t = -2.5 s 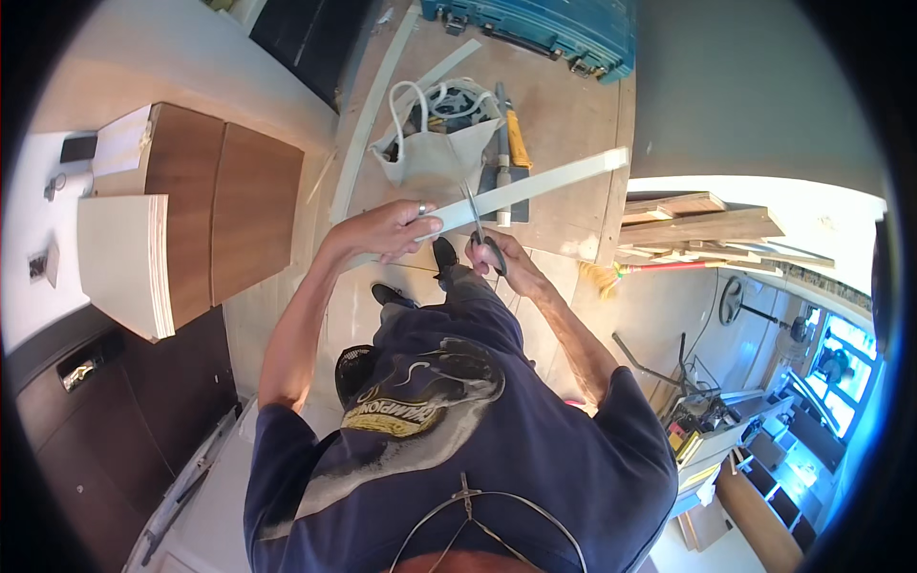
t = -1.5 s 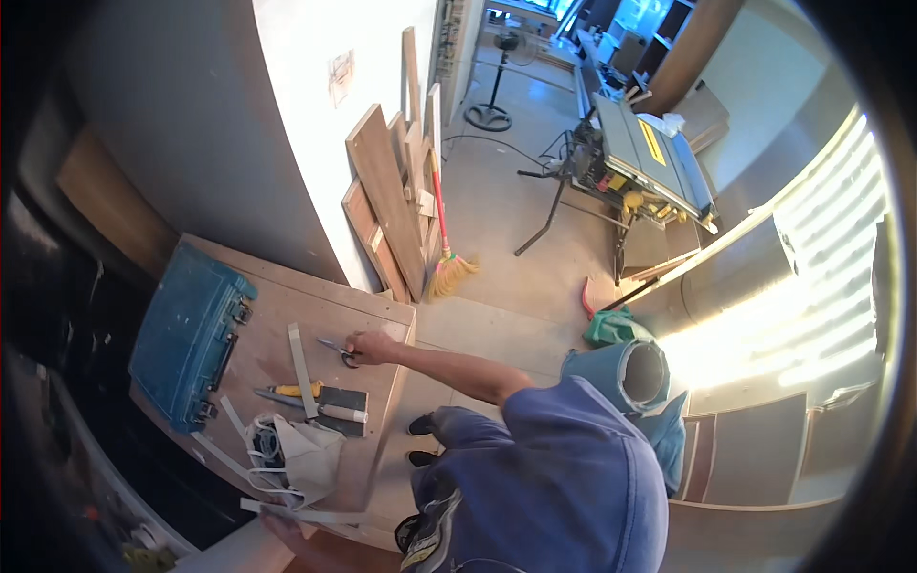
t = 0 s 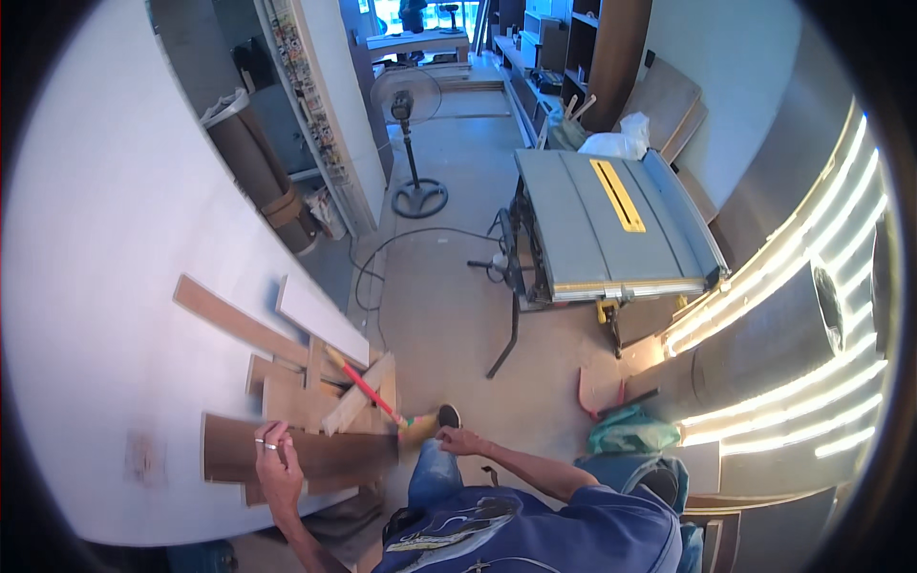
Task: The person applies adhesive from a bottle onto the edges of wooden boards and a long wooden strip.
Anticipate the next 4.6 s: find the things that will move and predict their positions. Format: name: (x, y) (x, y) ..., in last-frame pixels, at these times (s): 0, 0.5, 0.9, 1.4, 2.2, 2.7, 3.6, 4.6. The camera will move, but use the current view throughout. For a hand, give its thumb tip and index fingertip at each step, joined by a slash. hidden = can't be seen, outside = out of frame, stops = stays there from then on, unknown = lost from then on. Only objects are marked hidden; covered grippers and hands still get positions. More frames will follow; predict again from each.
left hand: (286, 442)/(283, 424) (415, 161)/(423, 153) (469, 105)/(477, 103) (485, 63)/(491, 64) (495, 73)/(494, 75) (465, 79)/(464, 82) (465, 35)/(465, 35) (463, 35)/(462, 35)
right hand: (438, 445)/(436, 435) (463, 245)/(465, 245) (458, 147)/(459, 146) (475, 95)/(474, 94) (535, 106)/(534, 107) (508, 68)/(508, 70) (504, 58)/(505, 59) (475, 57)/(475, 57)

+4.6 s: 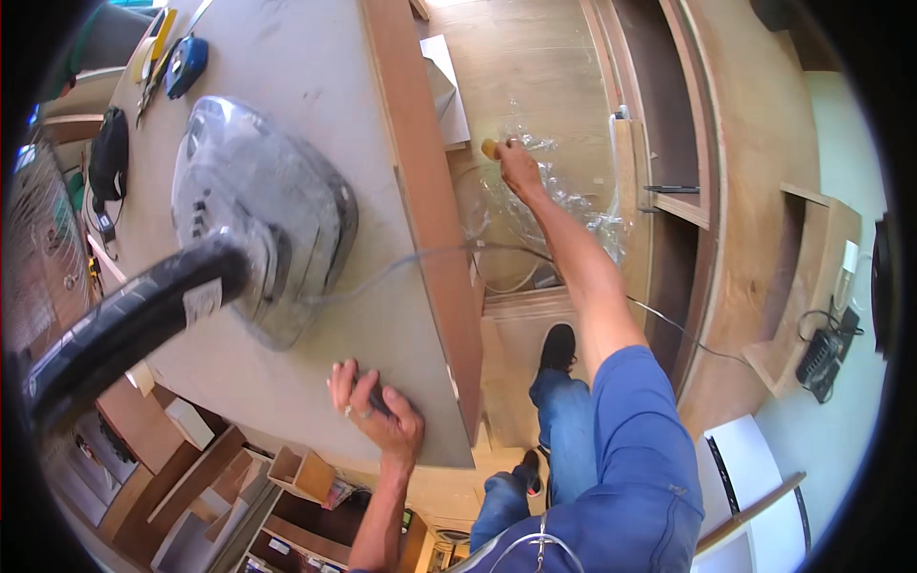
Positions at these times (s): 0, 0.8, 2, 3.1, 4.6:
plastic bottle of yellow glue: (491, 149) outside outside outside outside
left hand: (386, 388)/(372, 374) outside outside outside outside
right hand: (500, 154)/(496, 149) outside outside outside outside

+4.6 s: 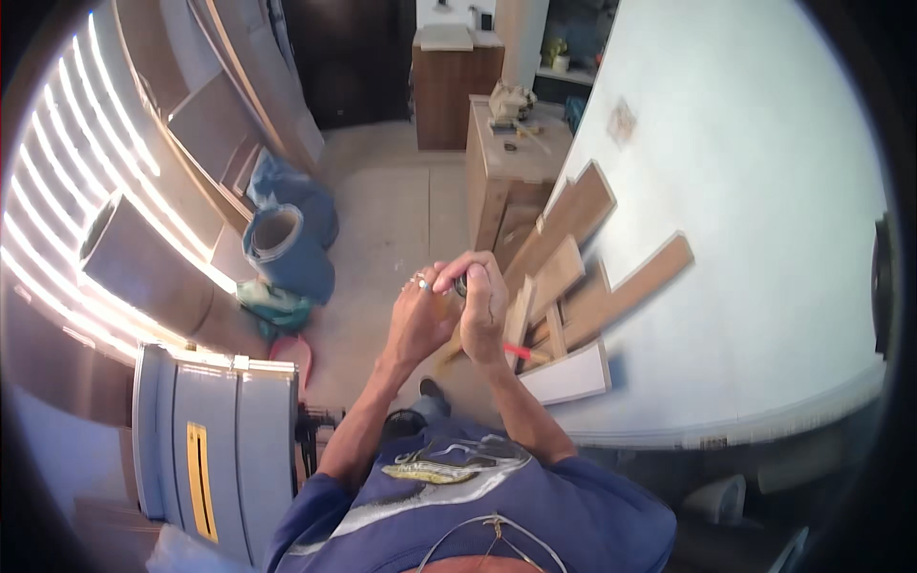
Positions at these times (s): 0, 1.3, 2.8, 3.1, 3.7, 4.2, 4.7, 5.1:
black-handled scissors: (510, 145) (510, 145) (503, 145) (486, 105) (485, 85) (487, 87) stops
plastic bottle of yellow glue: (456, 291) (391, 59) (482, 85) (485, 94) (487, 102) stops
left hand: (454, 302)/(448, 265) (394, 63)/(390, 57) (478, 86)/(487, 87) (479, 94)/(490, 95) (482, 103)/(493, 103) stops
right hand: (474, 266)/(453, 272) (396, 44)/(397, 39) (504, 133)/(505, 139) (490, 93)/(489, 102) (486, 75)/(488, 82) (488, 79)/(491, 83) stops

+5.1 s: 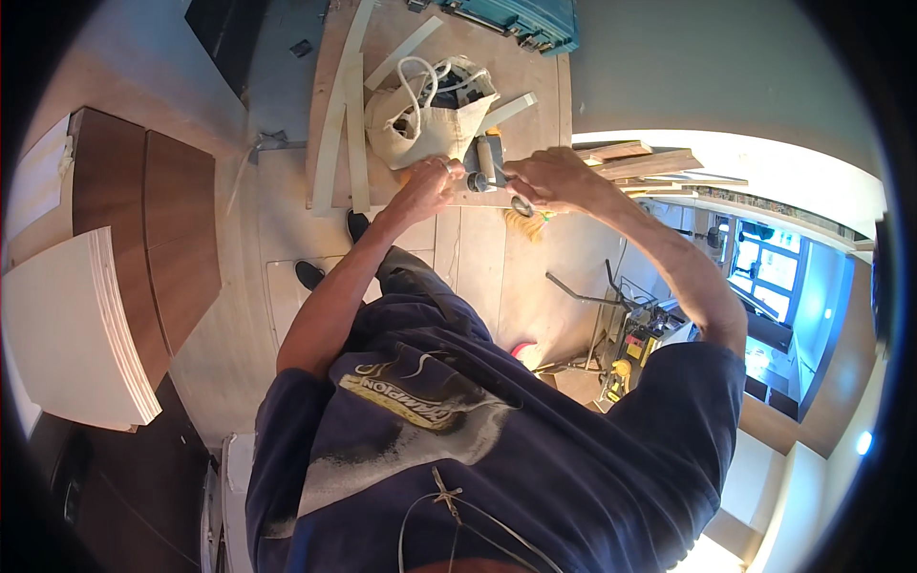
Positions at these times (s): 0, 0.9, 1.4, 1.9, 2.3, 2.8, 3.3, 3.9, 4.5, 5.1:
black-handled scissors: (516, 191) (487, 192) (560, 153) (539, 160) stops
plastic bottle of yellow glue: (444, 178) (436, 172) (432, 168) (386, 155) (371, 187) hidden hidden hidden hidden hidden
small grey spreader piece: hidden hidden hidden hidden hidden (195, 412) (125, 421) (72, 352) (51, 311) (50, 297)
left hand: (449, 190)/(459, 176) (448, 187)/(449, 165) (449, 183)/(442, 154) (419, 157)/(399, 141) (335, 170)/(307, 149) (207, 432)/(187, 376) (131, 426)/(112, 386) (73, 350)/(64, 329) (55, 311)/(48, 301) (52, 294)/(44, 286)
right hand: (513, 189)/(515, 184) (494, 177)/(498, 195) (571, 151)/(568, 162) (541, 145)/(550, 136) (432, 230)/(389, 117) unknown

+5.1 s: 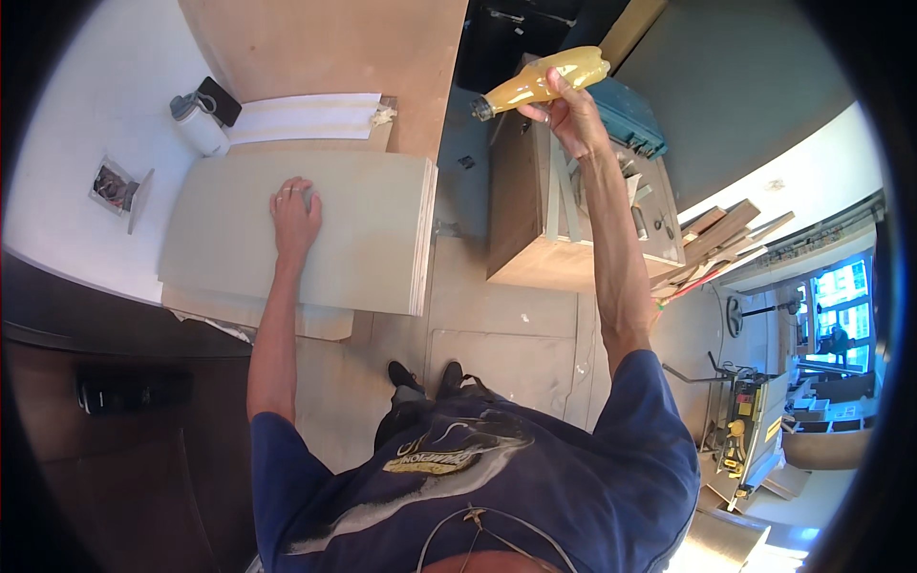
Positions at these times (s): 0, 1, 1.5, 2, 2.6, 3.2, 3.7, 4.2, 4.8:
plastic bottle of yellow glue: (547, 80) (481, 169) (484, 161) (487, 167) (481, 159) (479, 155) (490, 164) (485, 157) (493, 165)
right hand: (551, 74)/(532, 71) (461, 171)/(464, 165) (461, 162)/(467, 156) (489, 160)/(480, 159) (462, 163)/(465, 158) (458, 156)/(463, 150) (475, 159)/(475, 156) (466, 157)/(470, 153) (492, 158)/(487, 157)

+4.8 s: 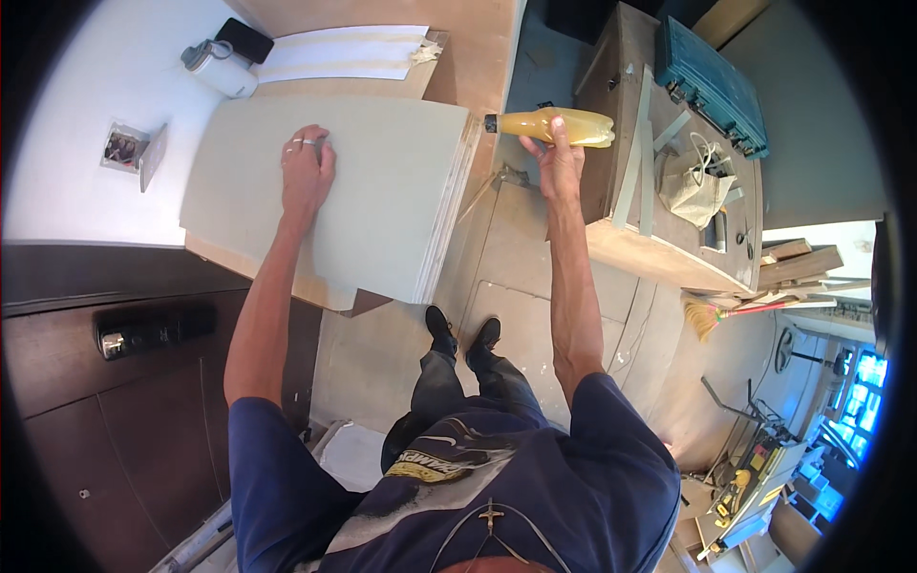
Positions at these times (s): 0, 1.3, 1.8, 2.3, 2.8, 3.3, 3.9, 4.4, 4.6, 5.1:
plastic bottle of yellow glue: (557, 127) (554, 134) (558, 139) (551, 139) (543, 153) (554, 138) (551, 140) (541, 154) (538, 129) (537, 131)
right hand: (556, 119)/(552, 116) (533, 125)/(537, 121) (552, 131)/(552, 127) (544, 132)/(544, 127) (528, 142)/(533, 138) (537, 132)/(542, 127) (547, 131)/(544, 128) (517, 147)/(524, 142) (518, 127)/(522, 121) (512, 123)/(520, 118)

